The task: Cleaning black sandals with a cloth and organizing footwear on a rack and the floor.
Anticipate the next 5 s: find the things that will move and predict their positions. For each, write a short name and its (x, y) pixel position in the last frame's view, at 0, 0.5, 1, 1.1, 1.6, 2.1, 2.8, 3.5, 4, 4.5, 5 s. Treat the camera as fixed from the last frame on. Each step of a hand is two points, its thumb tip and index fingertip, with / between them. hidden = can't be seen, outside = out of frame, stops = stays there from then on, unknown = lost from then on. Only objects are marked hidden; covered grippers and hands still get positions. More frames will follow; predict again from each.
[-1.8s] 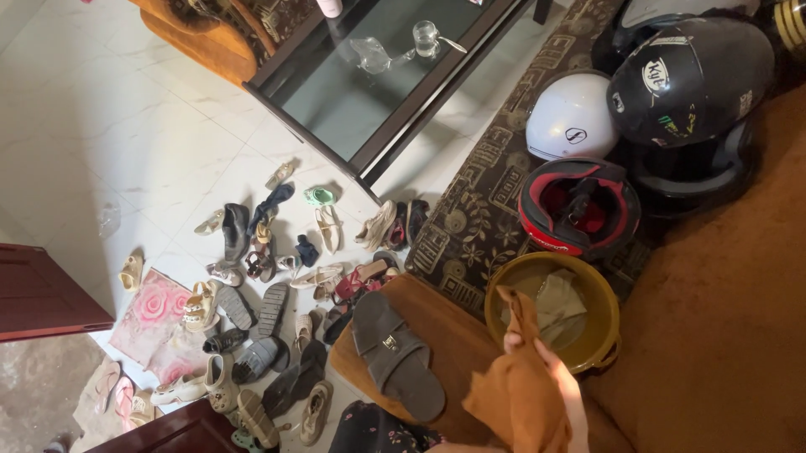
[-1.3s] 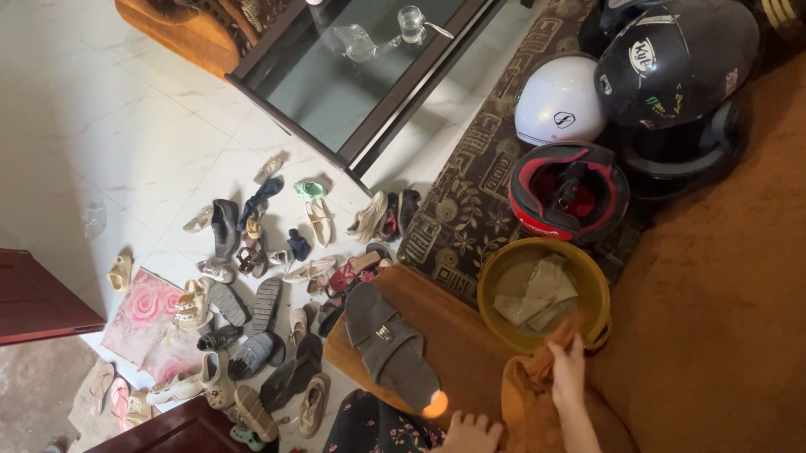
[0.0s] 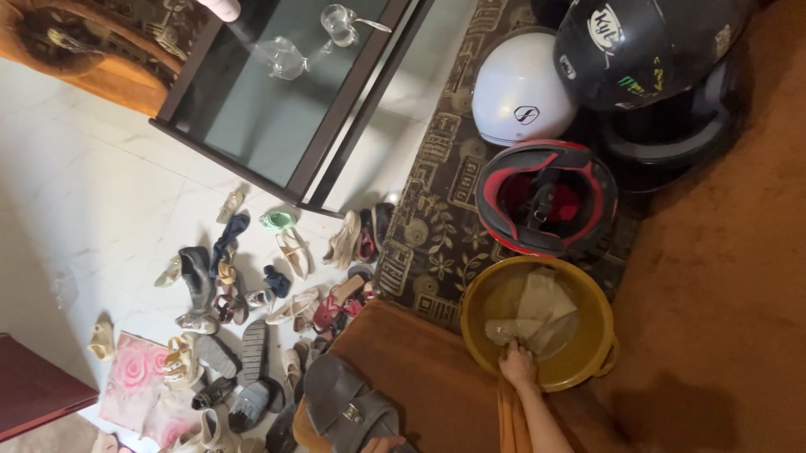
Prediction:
black slide sandal with metal buckle: (353, 413) (353, 413) (353, 413) (353, 413) (353, 413) (353, 413) (353, 413) (353, 413) (353, 413) (297, 437) (295, 440)
orange-brown cloth: (511, 418) (508, 387) (508, 387) (509, 390) (523, 392) (528, 380) outside outside outside outside outside
right hand: (499, 353)/(510, 335) (513, 339)/(525, 336) (531, 332)/(529, 322) (538, 325)/(533, 318) (559, 321)/(562, 332) (582, 318)/(577, 328) (610, 396)/(652, 395) (460, 448)/(499, 442) (331, 416)/(322, 418) (308, 444)/(276, 433) (295, 404)/(280, 383)

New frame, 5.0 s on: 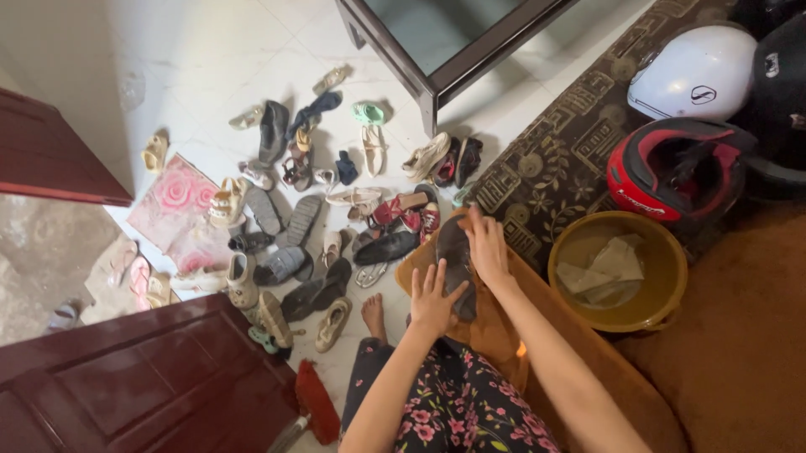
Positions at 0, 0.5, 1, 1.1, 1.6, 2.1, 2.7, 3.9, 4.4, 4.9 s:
black slide sandal with metal buckle: (457, 264) (459, 271) (456, 262) (457, 267) (459, 263) (465, 265) (577, 205) (577, 205) (577, 205) (560, 203)
orange-brown cloth: (499, 330) (496, 328) (492, 312) (496, 316) (497, 317) (501, 328) (517, 329) (592, 299) (624, 284) (614, 282)
left hand: (455, 316)/(467, 279) (457, 309)/(467, 282) (453, 304)/(469, 279) (453, 306)/(470, 280) (452, 303)/(469, 278) (455, 304)/(472, 280) (423, 319)/(427, 289) (540, 245)/(550, 203) (537, 247)/(549, 204) (527, 247)/(538, 210)
right hand: (464, 237)/(463, 214) (456, 237)/(449, 227) (463, 227)/(456, 220) (456, 233)/(448, 222) (482, 249)/(457, 234) (495, 264)/(480, 239) (506, 272)/(498, 259) (608, 256)/(612, 238) (575, 229)/(573, 214) (562, 223)/(568, 213)

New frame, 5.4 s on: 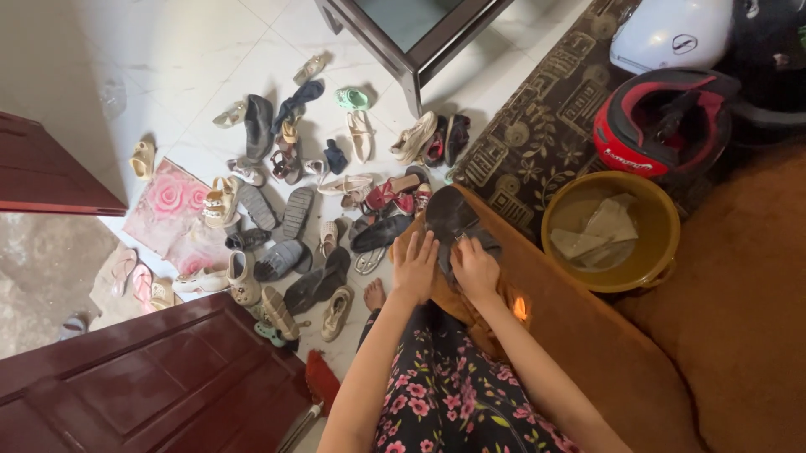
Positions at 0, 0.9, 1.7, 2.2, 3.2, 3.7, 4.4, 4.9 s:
black slide sandal with metal buckle: (455, 233) (453, 238) (466, 237) (466, 237) hidden outside outside outside
orange-brown cloth: (491, 317) (486, 322) (486, 324) (498, 335) outside outside outside outside
left hand: (424, 282)/(435, 238) (440, 279)/(432, 236) (439, 278)/(435, 233) (447, 276)/(446, 234) unknown
right hand: (453, 249)/(461, 246) (474, 236)/(471, 226) (481, 281)/(473, 263) (481, 279)/(479, 268) outside outside outside outside

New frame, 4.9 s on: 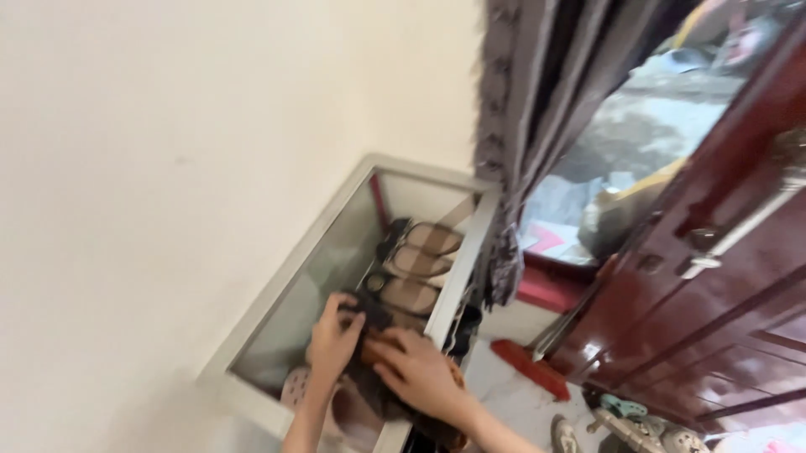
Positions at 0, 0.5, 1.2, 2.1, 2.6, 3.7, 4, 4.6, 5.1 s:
black slide sandal with metal buckle: (373, 352) (378, 333) (384, 339) (381, 344) (377, 339) (398, 347) (396, 347) (397, 341) (404, 349)
orange-brown cloth: (409, 362) (398, 339) (411, 389) (431, 409) (441, 403) (443, 420) (440, 442) (421, 425) outside
left hand: (362, 314)/(351, 302) (363, 305)/(360, 297) (350, 307)/(351, 292) (353, 302)/(356, 289) (352, 298)/(347, 278) (363, 306)/(363, 286) stops
right hand: (382, 363)/(374, 339) (386, 357)/(378, 329) (405, 387)/(404, 364) (443, 421)/(421, 403) (451, 427)/(434, 402) (464, 419)/(450, 399) (450, 405)/(435, 383) (419, 388)/(405, 373) outside/(485, 438)

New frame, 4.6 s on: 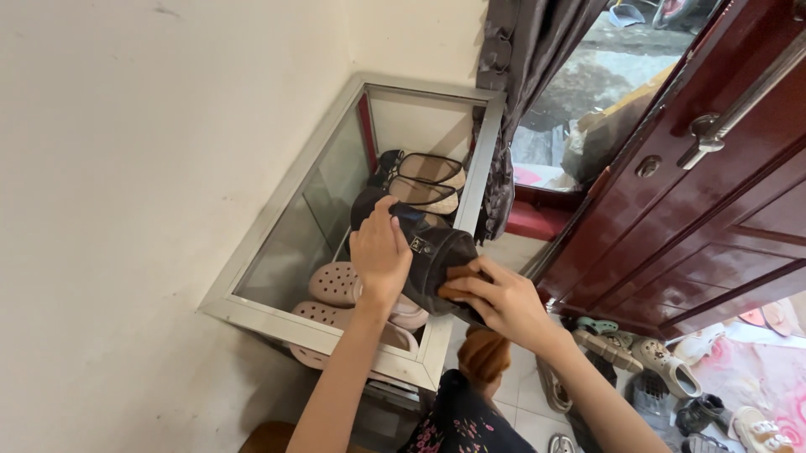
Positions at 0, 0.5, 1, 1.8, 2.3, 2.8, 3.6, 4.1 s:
black slide sandal with metal buckle: (428, 255) (436, 263) (438, 279) (448, 283) (447, 279) (435, 285) (438, 286) (433, 294)
orange-brown cloth: (479, 333) (514, 361) (589, 411) (550, 392) (551, 394) (549, 399) (548, 386) (496, 325)
left hand: (394, 220)/(393, 199) (393, 224)/(389, 202) (372, 279)/(368, 244) (399, 328)/(390, 294) (451, 336)/(455, 271) (457, 335)/(442, 275) (459, 299)/(426, 254) (462, 296)/(424, 259)
right hand: (468, 298)/(452, 285) (552, 354)/(539, 335) (644, 380)/(643, 369) (572, 362)/(568, 349) (571, 370)/(568, 355) (567, 375)/(565, 362) (558, 350)/(556, 335) (477, 286)/(479, 266)

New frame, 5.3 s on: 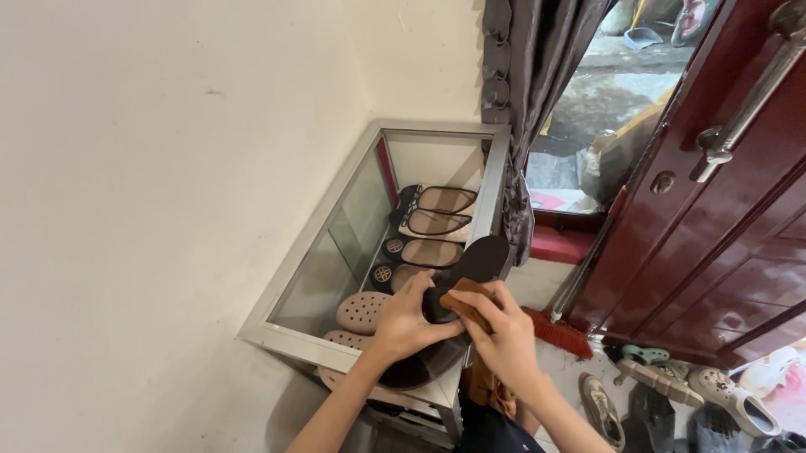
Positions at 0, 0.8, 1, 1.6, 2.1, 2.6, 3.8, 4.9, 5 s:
orange-brown cloth: (481, 340) (503, 340) (502, 349) (520, 339) (525, 326) (523, 352) (518, 314) (471, 356) (476, 359)
left hand: (461, 326)/(432, 272) (459, 317)/(429, 277) (458, 317)/(429, 278) (460, 323)/(424, 277) (461, 323)/(425, 277) (462, 323)/(427, 276) (461, 324)/(422, 275) (455, 318)/(424, 292) (455, 318)/(425, 288)
right hand: (461, 313)/(456, 291) (496, 280)/(500, 262) (484, 313)/(491, 294) (512, 265)/(510, 242) (516, 249)/(509, 233) (510, 278)/(508, 263) (506, 240)/(499, 227) (470, 353)/(463, 328) (473, 345)/(467, 324)

